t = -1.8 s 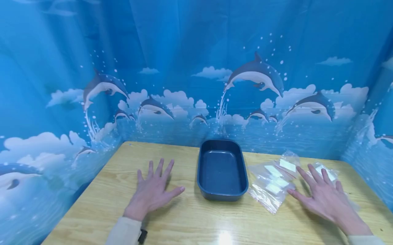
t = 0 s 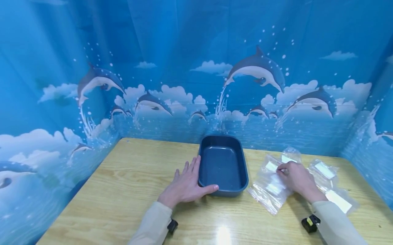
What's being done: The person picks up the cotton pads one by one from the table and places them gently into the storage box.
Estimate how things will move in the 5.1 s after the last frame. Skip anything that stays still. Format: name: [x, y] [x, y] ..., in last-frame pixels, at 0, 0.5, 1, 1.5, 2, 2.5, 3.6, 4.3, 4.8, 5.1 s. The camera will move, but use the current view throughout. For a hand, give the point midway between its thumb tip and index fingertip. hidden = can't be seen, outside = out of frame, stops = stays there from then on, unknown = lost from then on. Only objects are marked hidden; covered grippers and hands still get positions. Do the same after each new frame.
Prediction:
small clear bag with cotton pad: [270, 167] [271, 165] [268, 161] [255, 159] [241, 160] [231, 162] [223, 171] stops
right hand: [276, 172] [278, 169] [275, 165] [263, 162] [248, 162] [237, 164] [228, 164] [249, 164] [266, 174] [270, 184]

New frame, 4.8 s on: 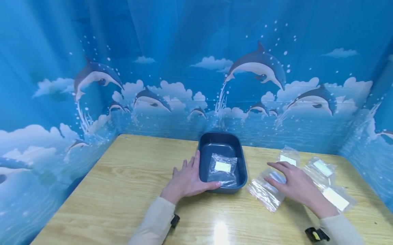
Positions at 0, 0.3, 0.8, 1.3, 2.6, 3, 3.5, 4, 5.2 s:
large clear bag with cotton pad: [267, 191] [267, 191] [269, 187] [272, 189] [277, 178] [274, 172] [259, 164] [244, 157] [224, 167]
right hand: [266, 171] [269, 182] [273, 185] [275, 182] [285, 171] [281, 164] [267, 154] [252, 151] [227, 155]

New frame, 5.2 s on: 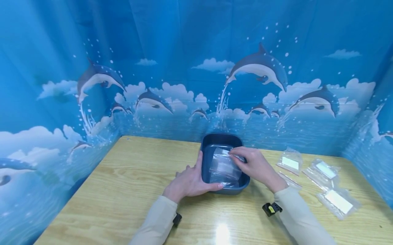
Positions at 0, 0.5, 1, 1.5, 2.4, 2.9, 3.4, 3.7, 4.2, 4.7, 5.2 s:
small clear bag with cotton pad: [281, 187] [281, 187] [281, 187] [281, 187] [281, 187] [281, 187] [282, 188] [284, 189] [286, 190] [283, 184] [280, 176]
right hand: [229, 156] [236, 158] [251, 164] [266, 169] [281, 182] [285, 182] [286, 188] [288, 190] [289, 189] [288, 186] [285, 177]

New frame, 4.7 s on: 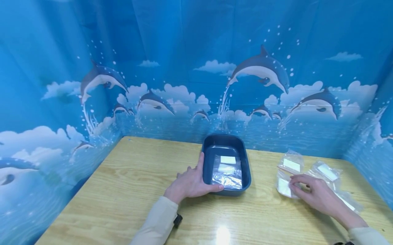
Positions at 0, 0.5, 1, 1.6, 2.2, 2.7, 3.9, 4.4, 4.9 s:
small clear bag with cotton pad: [285, 186] [282, 178] [276, 170] [264, 163] [249, 160] [237, 161] [226, 165] [225, 171] [225, 171]
right hand: [290, 188] [286, 179] [280, 170] [268, 163] [254, 160] [241, 160] [229, 164] [230, 164] [242, 156]

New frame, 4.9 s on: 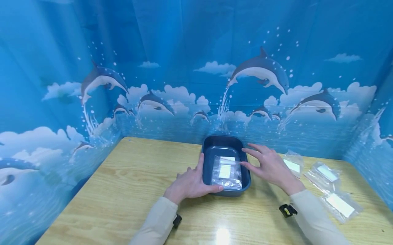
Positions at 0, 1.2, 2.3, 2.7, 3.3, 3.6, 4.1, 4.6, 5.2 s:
small clear bag with cotton pad: [293, 165] [293, 165] [293, 165] [290, 166] [291, 167] [291, 168] [291, 167] [282, 166] [268, 164]
right hand: [242, 157] [279, 156] [296, 162] [294, 165] [296, 168] [296, 169] [295, 167] [286, 166] [273, 164]

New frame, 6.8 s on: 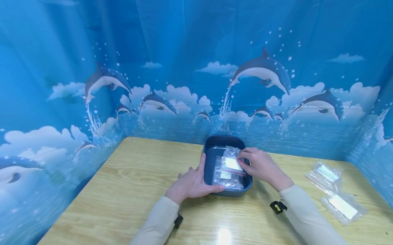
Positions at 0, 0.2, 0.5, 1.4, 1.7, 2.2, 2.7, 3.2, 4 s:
right hand: [237, 161] [235, 163] [234, 163] [244, 159] [253, 160] [267, 162] [282, 166] [300, 166] [326, 169]

